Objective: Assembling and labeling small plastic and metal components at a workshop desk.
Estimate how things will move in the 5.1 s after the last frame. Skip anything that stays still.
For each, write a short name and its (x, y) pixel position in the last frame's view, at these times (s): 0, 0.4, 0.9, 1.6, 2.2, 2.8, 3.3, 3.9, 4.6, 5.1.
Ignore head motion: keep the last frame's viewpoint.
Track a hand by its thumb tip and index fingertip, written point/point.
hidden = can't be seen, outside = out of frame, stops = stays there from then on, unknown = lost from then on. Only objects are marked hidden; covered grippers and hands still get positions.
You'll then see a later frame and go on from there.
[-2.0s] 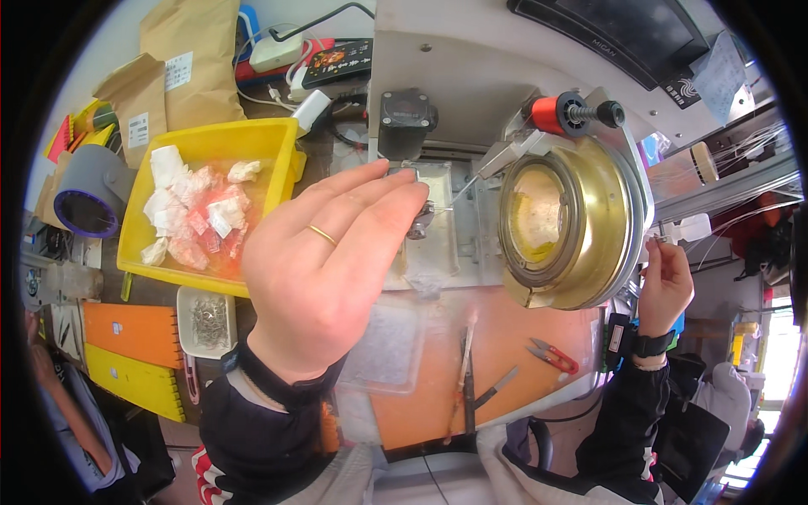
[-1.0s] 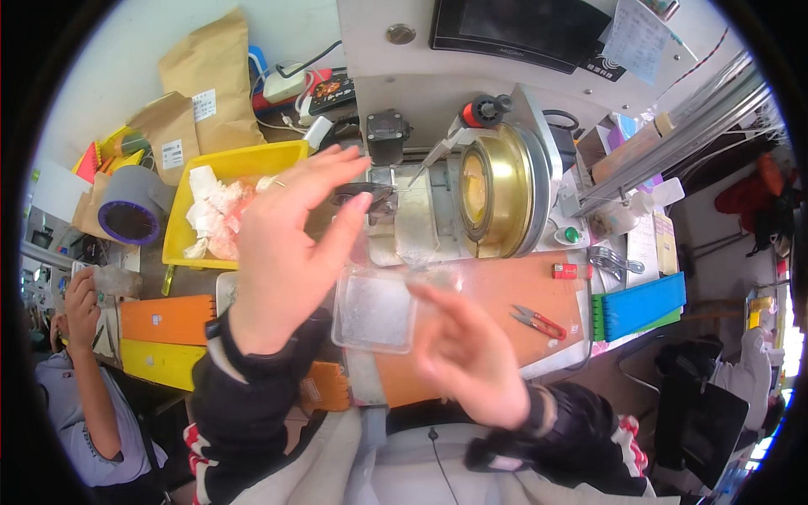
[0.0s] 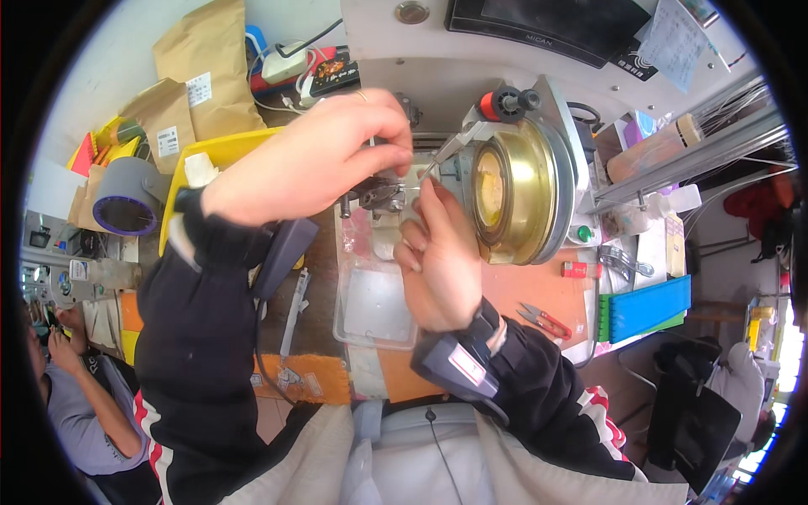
thin brush with pale tip: (457, 330) (457, 330) (457, 330) (457, 330) (457, 330) (457, 330) (457, 330) (457, 330) (459, 334) (479, 350)
left hand: (396, 162)/(388, 165) (406, 248)/(411, 244) (363, 142)/(381, 110) (392, 277)/(418, 259) (410, 240)/(437, 217) (421, 242)/(439, 225) (407, 232)/(423, 227) (402, 227)/(415, 230) (395, 227)/(413, 226) (391, 224)/(410, 224)
right hand: (430, 186)/(418, 181) (433, 204)/(412, 214) (425, 195)/(419, 198) (427, 213)/(414, 215) (424, 221)/(425, 230) (472, 273)/(449, 271) (507, 335)/(504, 318) (485, 340)/(464, 309) (484, 367)/(472, 354) (494, 369)/(469, 352)

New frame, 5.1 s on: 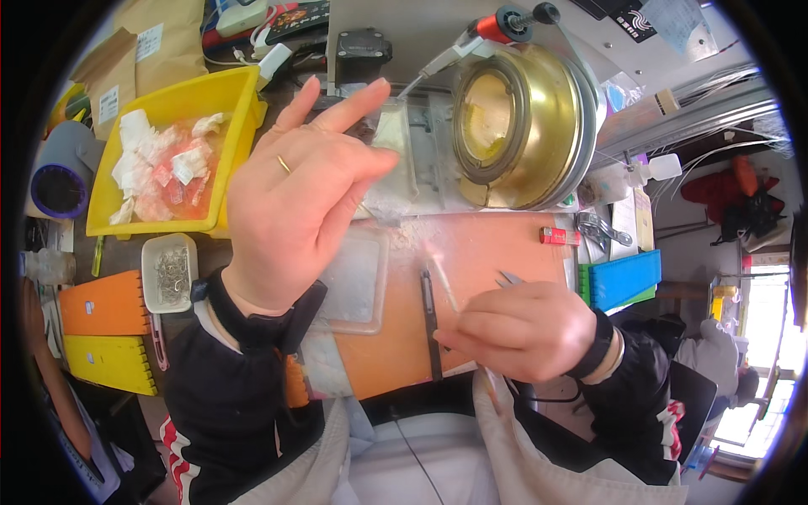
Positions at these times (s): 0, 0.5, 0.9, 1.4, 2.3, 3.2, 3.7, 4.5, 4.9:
thin brush with pale tip: (465, 326) (459, 238) (434, 236) (434, 233) (439, 239) (500, 308) (419, 279) (409, 287) (409, 287)
left hand: (354, 164)/(381, 158) (365, 160)/(388, 157) (368, 163)/(387, 163) (369, 173)/(388, 172) (383, 172)/(399, 170) (358, 174)/(379, 167) (361, 161)/(375, 161) (351, 176)/(376, 175) (360, 185)/(384, 179)
right hand: (479, 349)/(452, 330) (452, 261)/(444, 215) (421, 235)/(409, 198) (436, 257)/(422, 220) (465, 296)/(449, 245) (510, 353)/(498, 324) (431, 329)/(408, 272) (575, 265)/(589, 219) (519, 306)/(524, 277)

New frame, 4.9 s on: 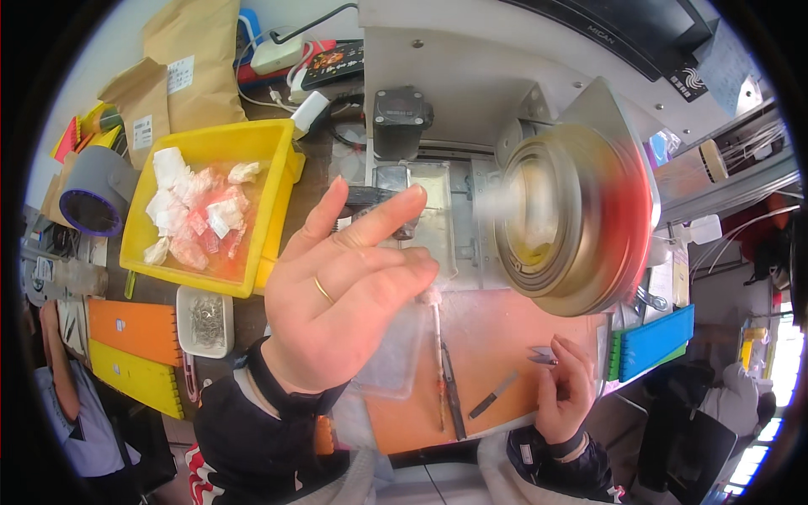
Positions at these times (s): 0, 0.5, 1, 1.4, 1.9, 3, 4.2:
right hand: (547, 372)/(554, 346) (545, 375)/(549, 352) (544, 374)/(547, 359) (546, 371)/(545, 356) (546, 370)/(546, 355) (547, 371)/(547, 356) outside

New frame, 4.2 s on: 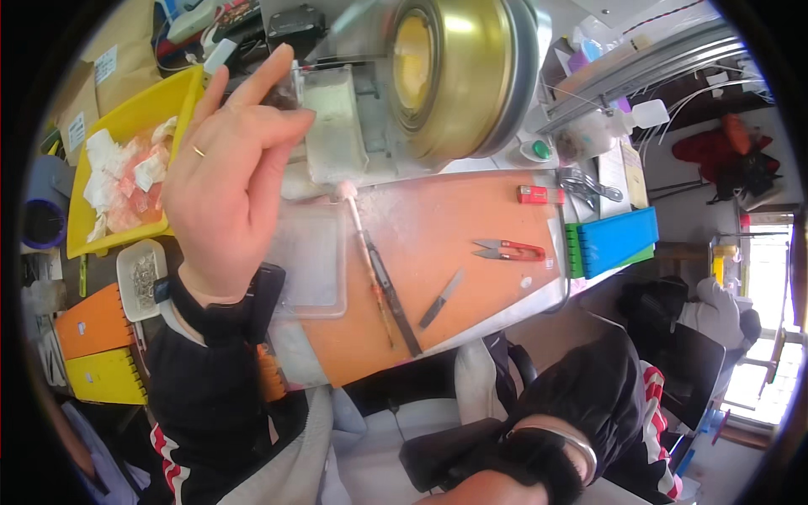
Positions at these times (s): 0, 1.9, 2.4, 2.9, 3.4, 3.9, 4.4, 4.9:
black utility knife: (393, 298) (434, 289) (484, 300) (539, 307) (543, 300) (577, 279) (591, 267) (493, 230)
left hand: (305, 138)/(314, 130) (296, 147)/(309, 134) (284, 148)/(312, 133) (287, 144)/(306, 134) (299, 150)/(321, 146) (303, 155)/(317, 147) (302, 155)/(317, 149) (329, 168)/(330, 159)
right hand: outside (450, 306)/(427, 275) (464, 311)/(467, 291) (517, 300)/(516, 279) (561, 304)/(525, 286) (602, 276)/(572, 270) (619, 290)/(587, 230) (430, 222)/(439, 160)

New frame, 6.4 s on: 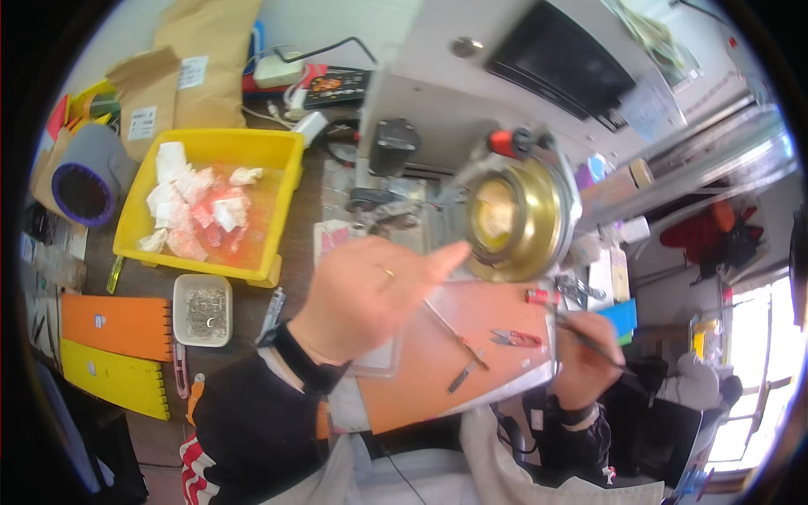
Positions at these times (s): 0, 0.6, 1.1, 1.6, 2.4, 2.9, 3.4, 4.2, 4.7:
black utility knife: (596, 347) (504, 316) stops
red thread snips: (516, 338) (510, 333) (527, 331) (534, 366) (434, 266) (430, 260) (428, 250) (532, 322) (534, 326)
tiny metal hook with thin line: hidden hidden hidden hidden (427, 210) (419, 216) (424, 213) (442, 202) hidden
left hand: (421, 285)/(439, 267) (149, 194)/(168, 151) (208, 190)/(199, 177) (371, 213)/(374, 199) (407, 216)/(400, 216) (400, 219)/(391, 222) (410, 216)/(401, 221) (423, 228)/(427, 218) (173, 175)/(173, 151)
right hand: (560, 327)/(567, 321) (514, 344)/(515, 330) (532, 337)/(525, 323) (540, 373)/(521, 362) (451, 233)/(416, 275) (444, 231)/(422, 271) (439, 224)/(424, 262) (546, 309)/(522, 303) (528, 315)/(536, 286)

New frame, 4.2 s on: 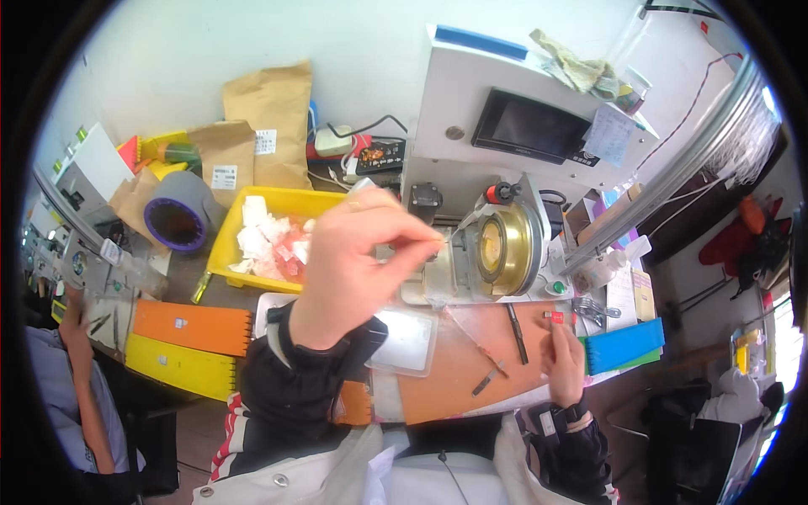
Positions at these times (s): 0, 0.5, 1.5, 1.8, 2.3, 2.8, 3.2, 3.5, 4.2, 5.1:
small white glue bottle: (634, 249) (634, 249) (634, 249) (634, 249) (634, 249) (634, 249) (634, 245) (669, 298) (497, 293) (489, 292)
tiny metal hook with thin line: (446, 240) hidden hidden (436, 238) (422, 288) (435, 303) (442, 305) (445, 308) (453, 315) (453, 315)
left hand: (431, 256)/(431, 249) (257, 221)/(257, 204) (386, 243)/(380, 236) (427, 243)/(424, 232) (413, 295)/(418, 288) (416, 303)/(423, 300) (426, 305)/(432, 302) (418, 305)/(424, 299) (428, 326)/(440, 316) (430, 330)/(437, 317)
right hand: (557, 327)/(538, 324) (538, 330)/(542, 305) (436, 242)/(437, 249) (436, 242)/(431, 249) (427, 283)/(421, 287) (585, 322)/(577, 315) (633, 244)/(629, 252) (683, 307)/(670, 295) (553, 363)/(553, 328) (542, 359)/(547, 332)

